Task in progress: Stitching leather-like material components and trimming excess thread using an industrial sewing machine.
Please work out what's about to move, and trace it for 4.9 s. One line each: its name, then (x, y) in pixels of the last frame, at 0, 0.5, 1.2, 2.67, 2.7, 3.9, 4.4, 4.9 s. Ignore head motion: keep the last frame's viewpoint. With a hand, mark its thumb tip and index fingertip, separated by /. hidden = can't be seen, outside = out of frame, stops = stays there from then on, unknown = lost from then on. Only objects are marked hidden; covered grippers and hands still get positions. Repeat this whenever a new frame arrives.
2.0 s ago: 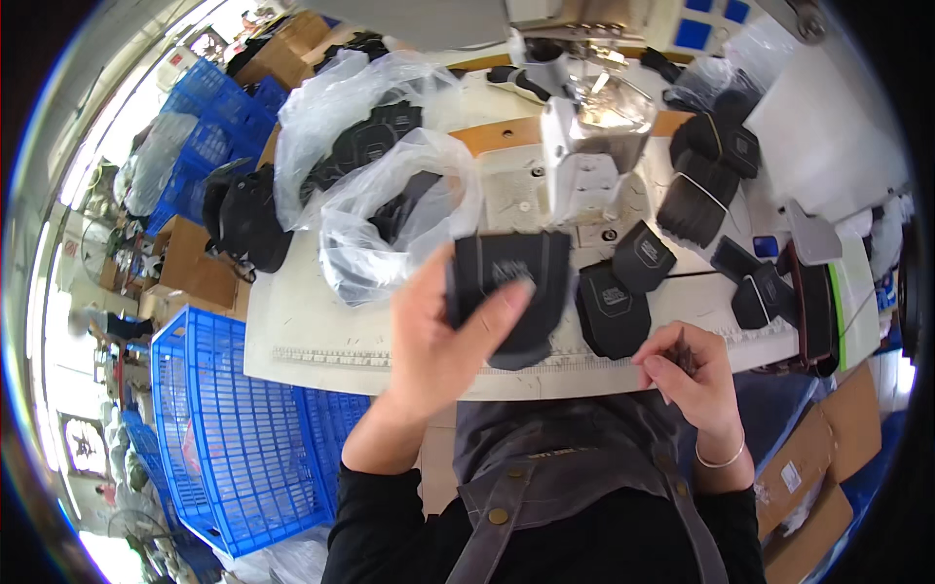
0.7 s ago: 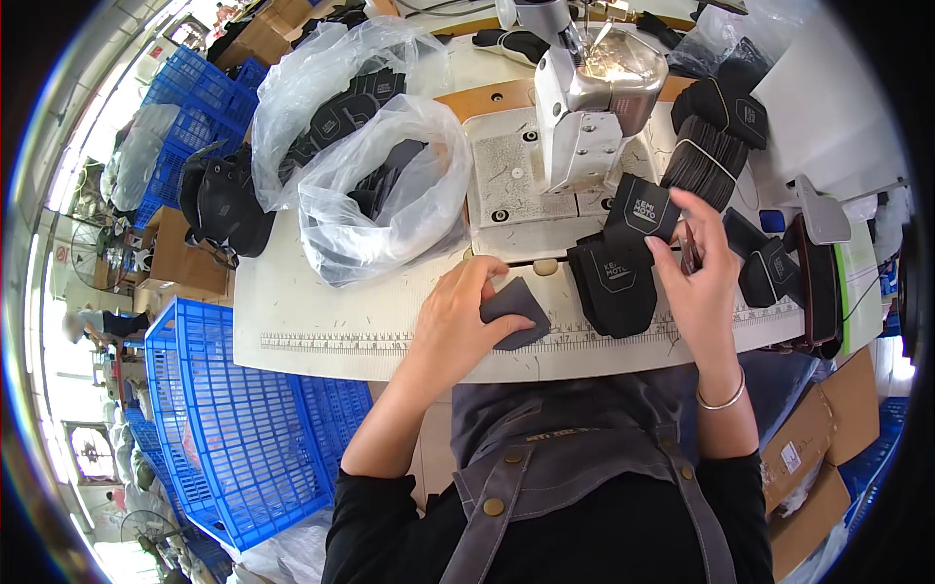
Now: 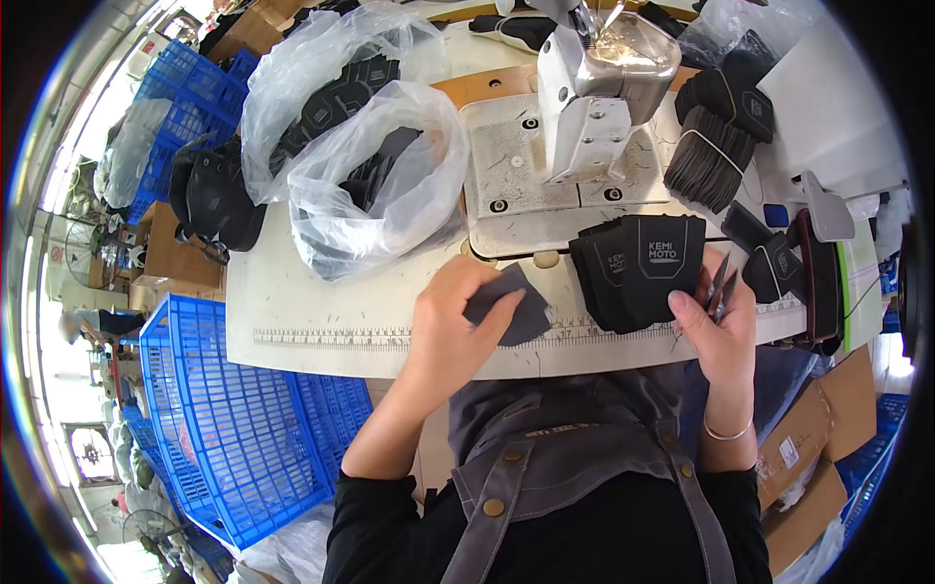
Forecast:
black KEMI MOTO logo panel: (660, 267) (598, 340) (598, 359) (612, 366) (611, 365) (598, 358) (601, 367) (599, 373)
gray fabric lining piece: (504, 299) (548, 314) (627, 340) (617, 329) (616, 327) (596, 317) (595, 328) (615, 335)
metal thread snips: (720, 291) (691, 361) (682, 368) (709, 357) (711, 358) (696, 365) (693, 362) (715, 368)
left hand: (512, 304)/(501, 274) (552, 345)/(578, 300) (586, 356)/(595, 320) (562, 367)/(541, 360) (561, 369)/(540, 362) (559, 358)/(540, 357) (562, 366)/(544, 360) (580, 361)/(591, 328)
right hand: (674, 285)/(675, 258) (624, 343)/(650, 325) (617, 370)/(642, 364) (656, 367)/(657, 362) (656, 366)/(659, 361) (634, 367)/(634, 348) (640, 369)/(638, 349) (652, 357)/(655, 348)

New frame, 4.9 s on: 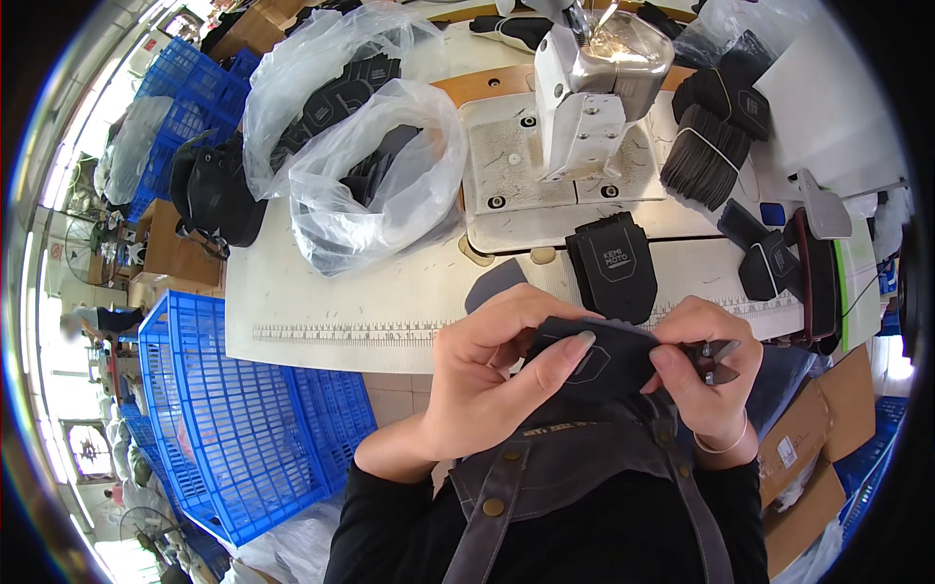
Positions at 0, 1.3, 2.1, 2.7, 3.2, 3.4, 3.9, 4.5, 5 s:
black KEMI MOTO logo panel: (596, 361) (564, 236) (543, 121) (543, 119) (546, 121) (547, 121) (546, 124) (544, 125) (541, 116)
metal thread snips: (713, 362) (683, 216) (638, 181) (643, 176) (645, 180) (646, 180) (647, 185) (642, 184) (638, 183)
left hand: (578, 354)/(589, 321) (588, 193)/(575, 191) (561, 68)/(569, 64) (559, 66)/(571, 66) (562, 67)/(575, 58) (561, 67)/(574, 61) (560, 67)/(570, 68) (558, 68)/(568, 65) (552, 63)/(565, 60)
right hand: (650, 352)/(652, 342) (619, 230)/(635, 242) (629, 132)/(619, 90) (626, 124)/(621, 93) (629, 126)/(624, 94) stops

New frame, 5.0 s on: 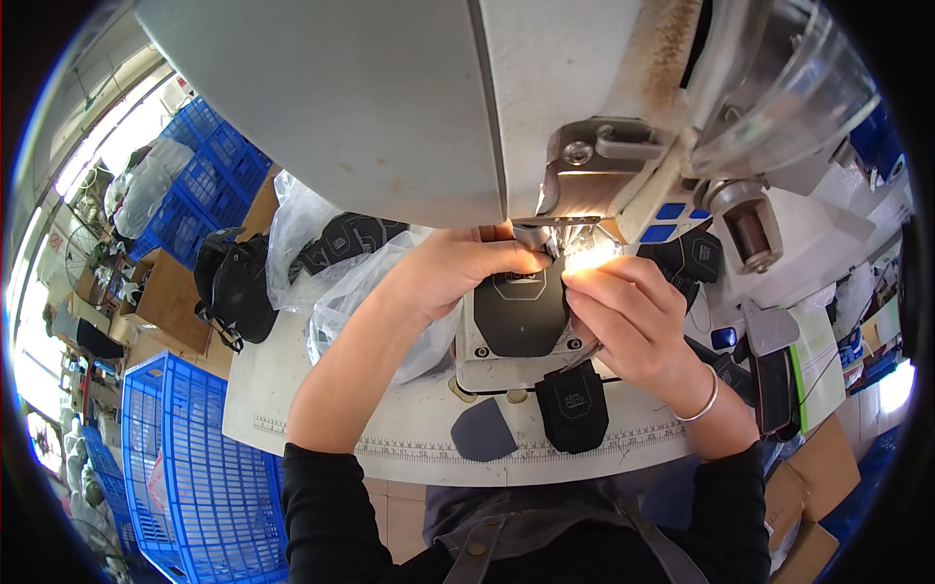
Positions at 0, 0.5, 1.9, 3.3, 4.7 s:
metal thread snips: (586, 353) (587, 353) (589, 353) (583, 348) (757, 321)
right hand: (586, 307)/(580, 296) (587, 305)/(584, 292) (588, 306)/(583, 295) (585, 305)/(580, 290) (755, 315)/(768, 325)

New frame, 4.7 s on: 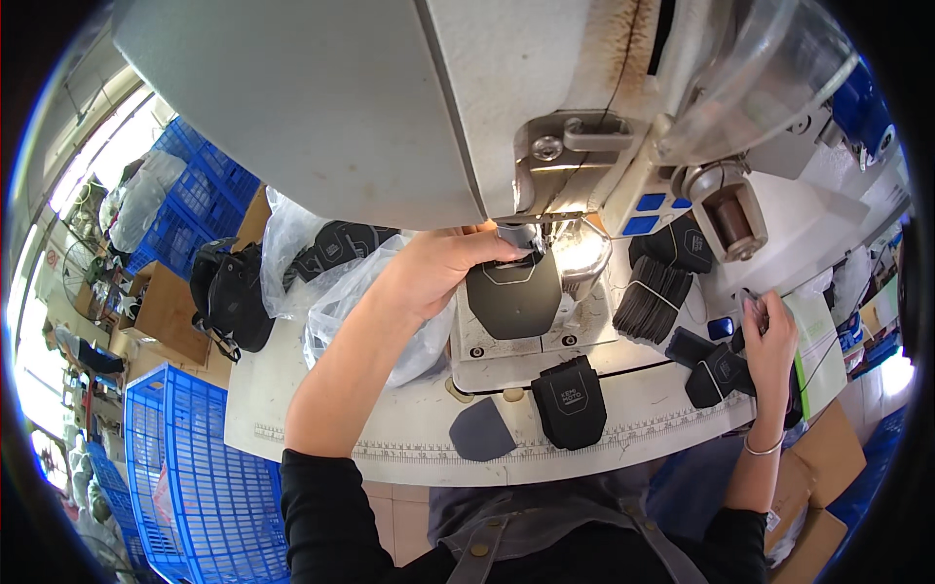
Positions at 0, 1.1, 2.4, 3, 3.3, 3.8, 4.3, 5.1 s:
metal thread snips: (754, 310) (584, 328) (601, 330) (614, 330) (604, 294) (605, 299) stops
left hand: (514, 248)/(524, 251) (524, 255)/(527, 247) (495, 265)/(511, 267) (482, 269)/(510, 278) (470, 289)/(461, 272) (470, 293)/(463, 286) (503, 294)/(503, 302) (500, 291)/(504, 300)
right hand: (752, 304)/(765, 314) (594, 294)/(581, 272) (587, 294)/(581, 285) (564, 333)/(567, 331) (560, 305)/(552, 330) (560, 306)/(550, 324) stops

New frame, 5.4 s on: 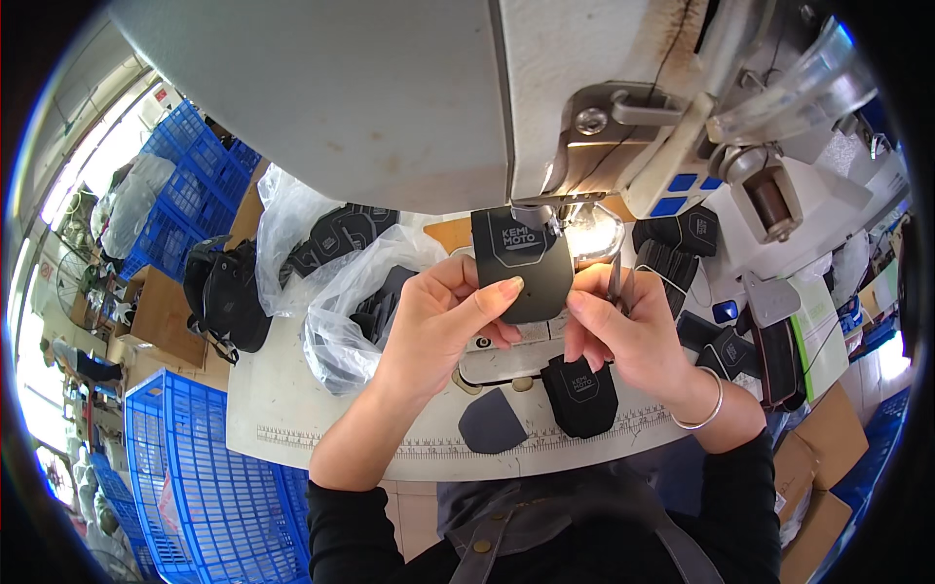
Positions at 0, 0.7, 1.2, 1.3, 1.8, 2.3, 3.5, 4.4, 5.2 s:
black KEMI MOTO logo panel: (522, 264) (523, 265) (524, 265) (525, 267) (519, 265) (517, 257) (504, 248) (499, 243) (499, 258)
metal thread snips: (618, 286) (624, 285) (624, 284) (625, 284) (596, 336) (594, 333) (595, 328) (598, 331) (603, 336)
left hand: (509, 280)/(511, 285) (511, 282)/(507, 291) (519, 280)/(537, 283) (531, 273)/(541, 286) (534, 286)/(543, 286) (534, 270)/(541, 258) (527, 237)/(537, 234) (523, 229)/(532, 232) (539, 274)/(537, 259)
right hand: (575, 293)/(561, 309) (577, 292)/(563, 306) (571, 290)/(564, 310) (572, 290)/(565, 310) (590, 288)/(579, 276) (590, 285)/(588, 271) (594, 278)/(583, 256) (597, 286)/(580, 257) (597, 290)/(582, 268)

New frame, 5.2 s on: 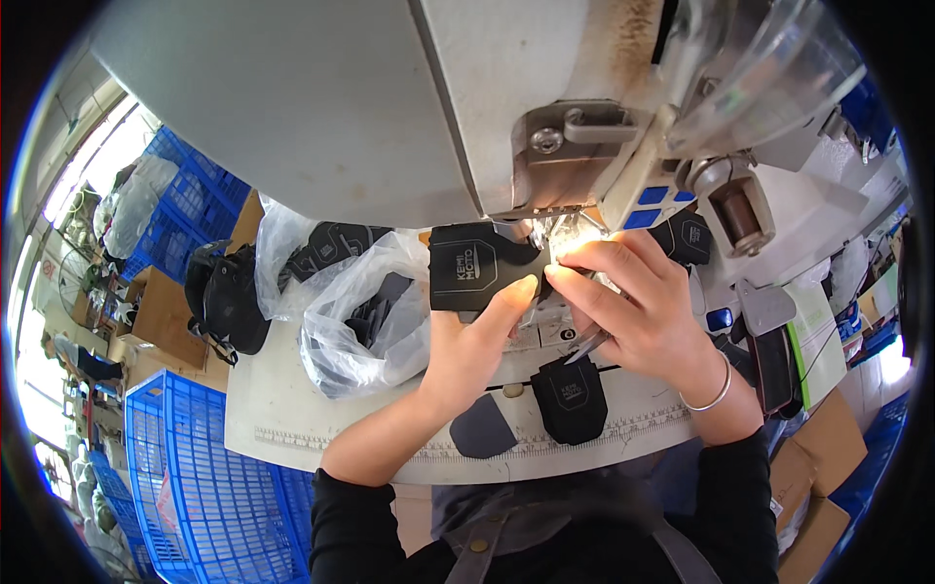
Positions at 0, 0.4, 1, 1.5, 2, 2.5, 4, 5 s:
left hand: (526, 283)/(525, 269) (527, 277)/(525, 267) (521, 257)/(522, 253) (523, 260)/(524, 260) (503, 274)/(508, 281) (498, 234)/(515, 222) (520, 249)/(527, 239) (522, 252)/(524, 238)

